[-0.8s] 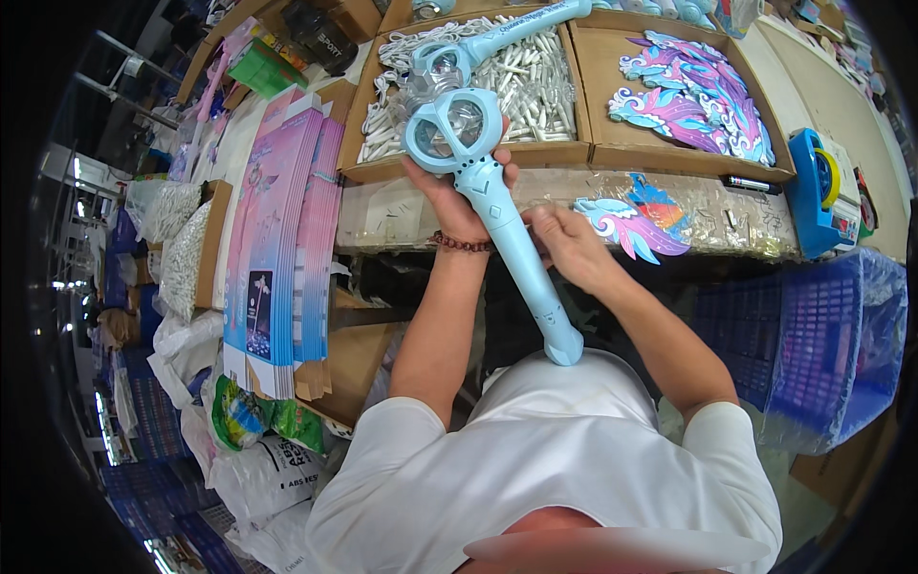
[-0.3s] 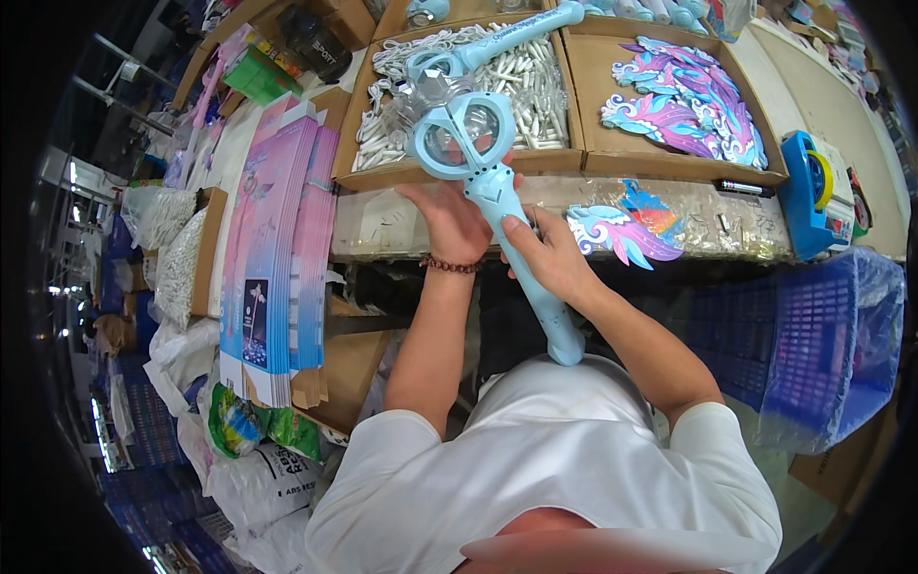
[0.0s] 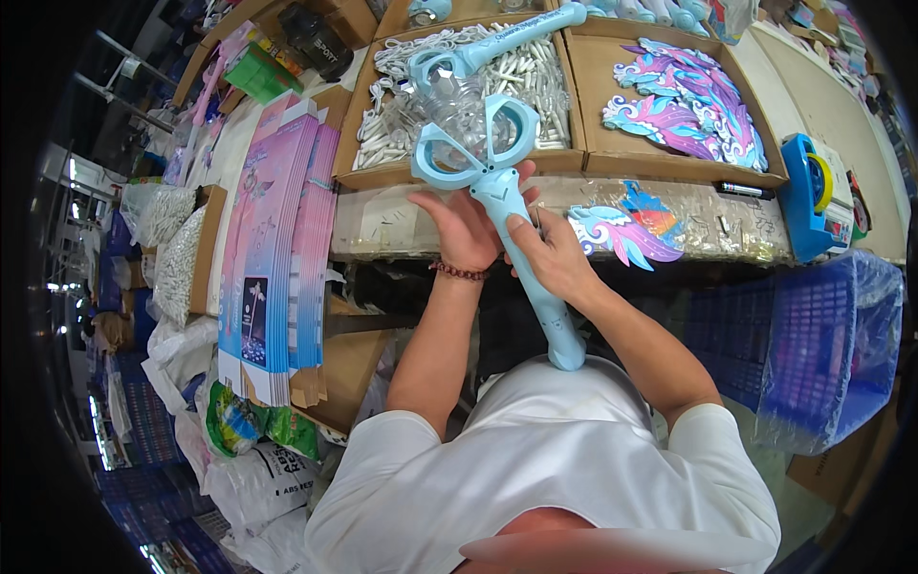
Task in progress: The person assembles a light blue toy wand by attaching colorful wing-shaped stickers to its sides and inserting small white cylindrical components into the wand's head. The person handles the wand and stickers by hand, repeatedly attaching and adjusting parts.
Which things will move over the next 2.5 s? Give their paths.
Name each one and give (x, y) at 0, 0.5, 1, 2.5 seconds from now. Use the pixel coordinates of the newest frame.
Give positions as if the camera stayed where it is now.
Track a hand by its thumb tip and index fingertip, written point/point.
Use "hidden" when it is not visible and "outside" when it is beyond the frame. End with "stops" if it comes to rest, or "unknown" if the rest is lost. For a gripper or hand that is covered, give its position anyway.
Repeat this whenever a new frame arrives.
left hand: (402, 197)/(492, 147) (409, 198)/(503, 133) (404, 172)/(495, 123) (414, 207)/(509, 146)
right hand: (511, 220)/(510, 234) (517, 238)/(516, 234) (521, 248)/(517, 244) (521, 235)/(516, 241)

